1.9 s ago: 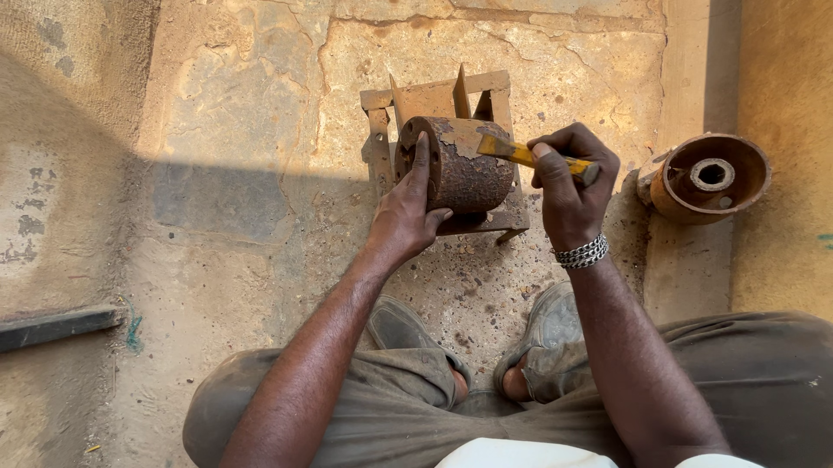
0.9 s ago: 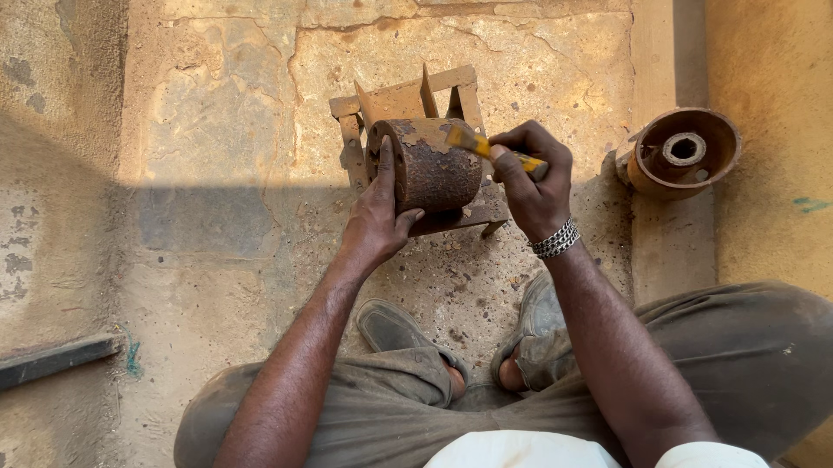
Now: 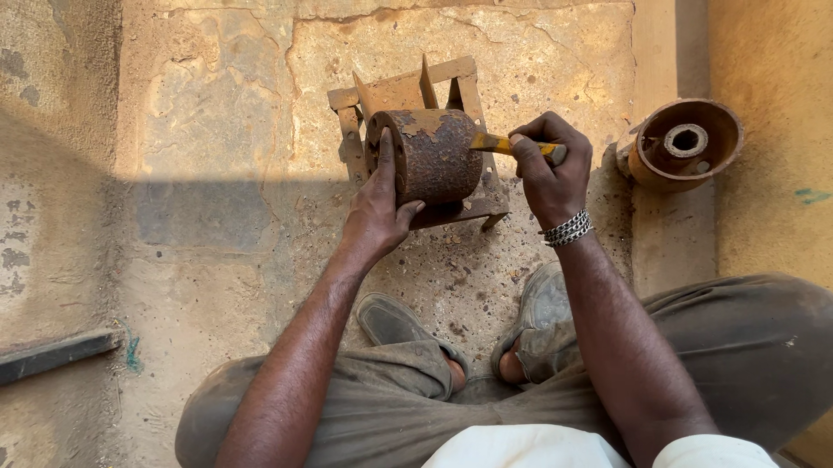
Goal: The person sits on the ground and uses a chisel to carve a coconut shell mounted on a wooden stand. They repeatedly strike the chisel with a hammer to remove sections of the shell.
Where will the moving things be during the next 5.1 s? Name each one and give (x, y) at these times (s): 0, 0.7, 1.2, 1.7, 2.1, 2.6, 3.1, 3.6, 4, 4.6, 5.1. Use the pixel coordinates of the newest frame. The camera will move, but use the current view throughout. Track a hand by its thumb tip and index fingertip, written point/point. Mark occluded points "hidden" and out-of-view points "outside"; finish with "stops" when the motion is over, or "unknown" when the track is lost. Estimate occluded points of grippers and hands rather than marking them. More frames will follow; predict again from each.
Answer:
yellow metal chisel: (518, 148) (528, 123) (512, 142) (513, 155) (515, 151) (497, 156) (435, 163) (444, 154) (462, 140) (464, 167) (456, 184)
rusty cylinder with holed end face: (424, 156) (420, 154) (419, 159) (426, 174) (439, 166) (388, 175) (380, 175) (386, 162) (389, 160) stops
left hand: (427, 207)/(384, 133) (423, 204)/(382, 133) (422, 207)/(380, 137) (438, 229)/(390, 166) (439, 217)/(448, 148) (358, 263)/(378, 209) (371, 254)/(353, 177) (377, 253)/(362, 168) stops
right hand: (515, 135)/(515, 143) (533, 120)/(532, 126) (513, 132)/(512, 139) (514, 141)/(504, 151) (499, 155)/(507, 143) (480, 165)/(494, 140) (428, 161)/(456, 135) (446, 146)/(474, 128) (457, 140)/(487, 128) (455, 173)/(483, 168) (451, 189)/(474, 185)

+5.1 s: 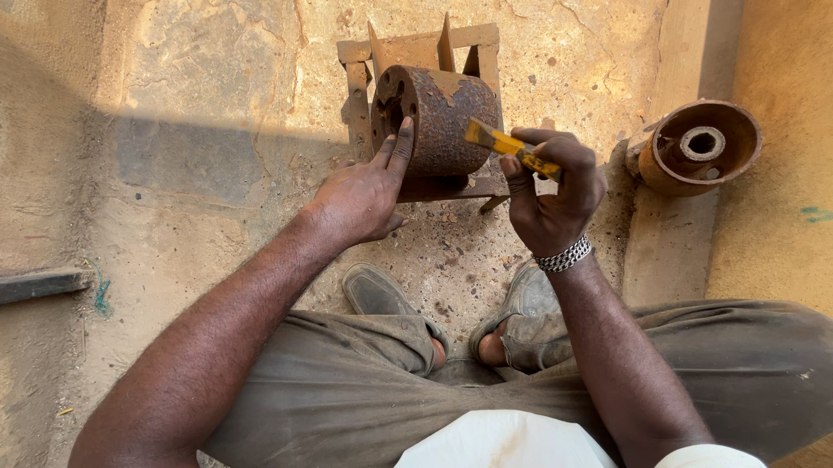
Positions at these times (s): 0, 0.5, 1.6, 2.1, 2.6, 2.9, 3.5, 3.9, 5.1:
yellow metal chisel: (514, 149) (521, 129) (527, 113) (543, 103) (563, 101) (570, 111) (569, 125) (542, 136) (541, 138)
right hand: (506, 155)/(536, 153) (522, 123)/(558, 117) (535, 99)/(564, 89) (549, 92)/(582, 91) (561, 98)/(590, 100) (562, 111)/(590, 112) (566, 115)/(593, 117) (553, 118)/(574, 115) (552, 118)/(574, 113)

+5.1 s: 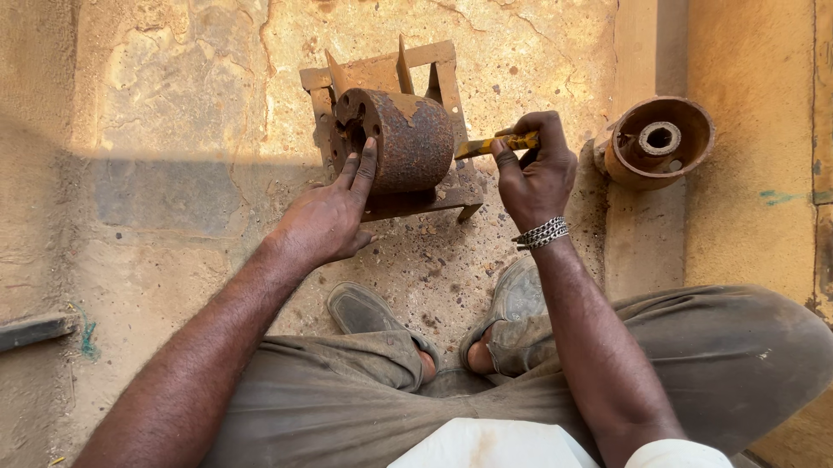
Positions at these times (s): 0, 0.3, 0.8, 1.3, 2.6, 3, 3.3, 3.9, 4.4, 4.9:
yellow metal chisel: (497, 144) (491, 151) (532, 121) (482, 146) (456, 166) (476, 146) (481, 140) (475, 146) (439, 148) (454, 129)
left hand: (368, 233)/(366, 143) (369, 236)/(367, 142) (369, 236)/(362, 147) (387, 116)/(330, 112) (373, 136)/(357, 94) (373, 133)/(356, 92) (375, 135)/(358, 94) (374, 135)/(359, 94) (372, 136)/(359, 94) (363, 131)/(347, 89)
right hand: (506, 124)/(524, 118) (502, 131)/(520, 126) (529, 119)/(555, 118) (477, 144)/(494, 128) (450, 156)/(463, 151) (464, 144)/(478, 142) (468, 138)/(482, 136) (460, 142)/(472, 140) (434, 136)/(446, 135) (437, 132)/(453, 128)

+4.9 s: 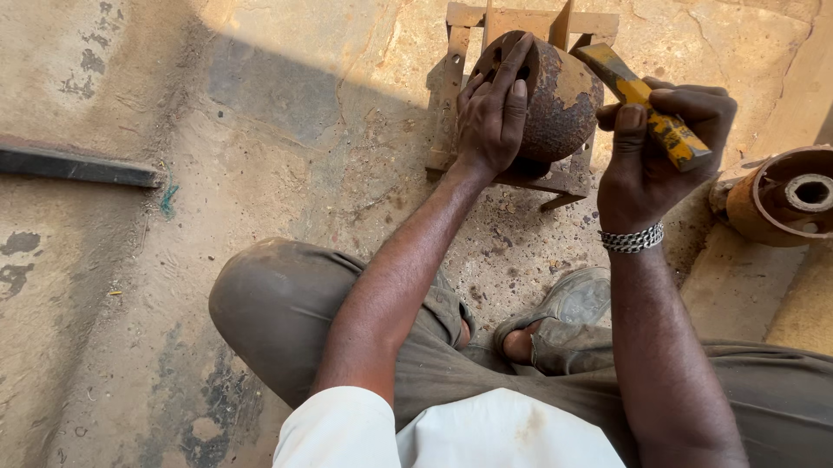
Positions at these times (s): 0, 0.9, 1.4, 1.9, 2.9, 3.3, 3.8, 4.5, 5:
yellow metal chisel: (642, 104) (678, 94) (668, 88) (650, 94) (619, 97) (666, 92) (644, 94) (671, 68) (703, 51)
rusty cylinder with holed end face: (538, 97) (554, 108) (551, 107) (554, 106) (548, 106) (552, 104) stops
left hand: (519, 85)/(519, 38) (526, 94)/(534, 50) (522, 95)/(528, 49) (528, 93)/(539, 48) (526, 94)/(534, 48) (525, 93)/(534, 50) (529, 90)/(536, 45) (526, 96)/(534, 52) (529, 93)/(539, 46)
right hand: (622, 102)/(639, 103) (667, 86)/(679, 84) (649, 80)/(663, 76) (633, 82)/(650, 80) (628, 84)/(643, 80) (649, 81)/(662, 77) (633, 82)/(645, 74) (655, 58)/(653, 63) (694, 21)/(674, 45)

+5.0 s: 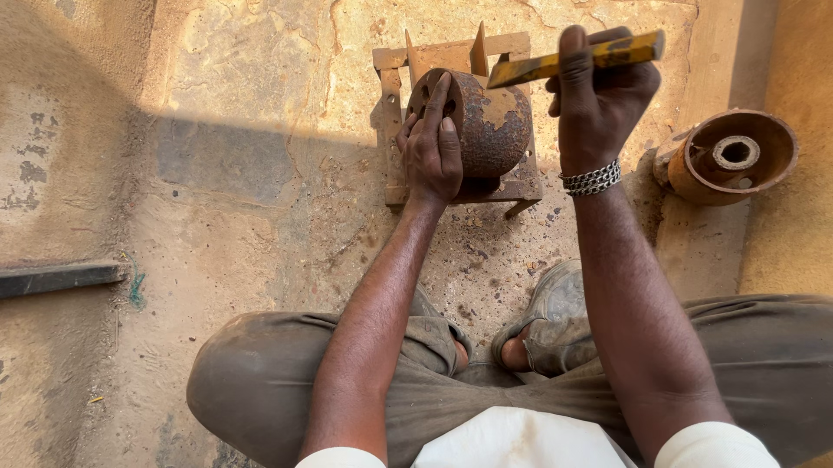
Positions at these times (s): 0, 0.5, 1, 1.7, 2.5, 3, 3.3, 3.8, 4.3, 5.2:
yellow metal chisel: (575, 60) (560, 72) (562, 83) (547, 88) (466, 128) (439, 149) (553, 102) (544, 100) (547, 85) (543, 75)
rusty cylinder with holed end face: (470, 122) (470, 123) (472, 125) (466, 119) (467, 105) (473, 102) (466, 120) stops
left hand: (444, 120)/(443, 78) (446, 119)/(443, 78) (448, 122)/(443, 81) (454, 118)/(445, 78) (462, 110)/(446, 73) (466, 110)/(460, 100) (452, 119)/(444, 79) (451, 124)/(447, 87) (445, 127)/(443, 90) (443, 126)/(443, 87)
right hand: (558, 39)/(552, 59) (545, 52)/(545, 72) (549, 60)/(548, 82) (534, 75)/(544, 81) (443, 153)/(455, 131) (412, 199)/(430, 159) (533, 103)/(530, 97) (546, 84)/(538, 87) (537, 73)/(527, 79) (535, 56)/(531, 65)

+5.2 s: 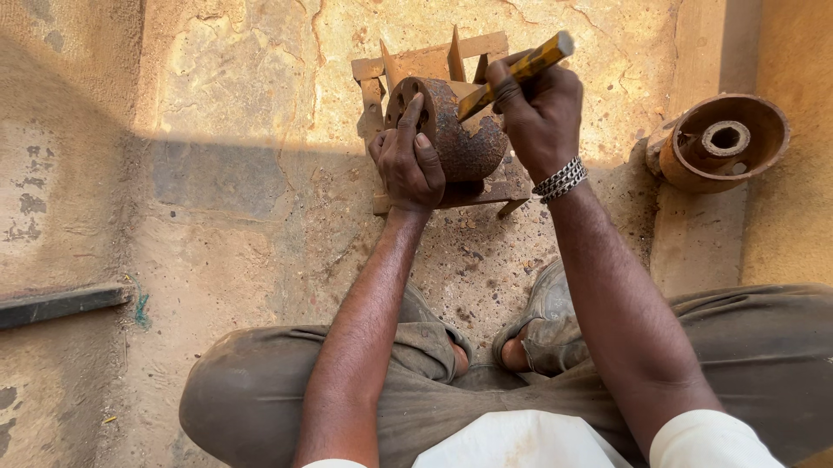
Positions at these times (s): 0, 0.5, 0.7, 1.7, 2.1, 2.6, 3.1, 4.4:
yellow metal chisel: (514, 77) (522, 91) (569, 79) (543, 115) (509, 133) (528, 119) (540, 111) (513, 113)
right hand: (504, 59)/(502, 67) (525, 71)/(520, 82) (533, 75)/(523, 83) (518, 109)/(515, 102) (494, 127)/(499, 118) (492, 117)/(493, 111) (511, 106)/(511, 100) (485, 106)/(483, 99)

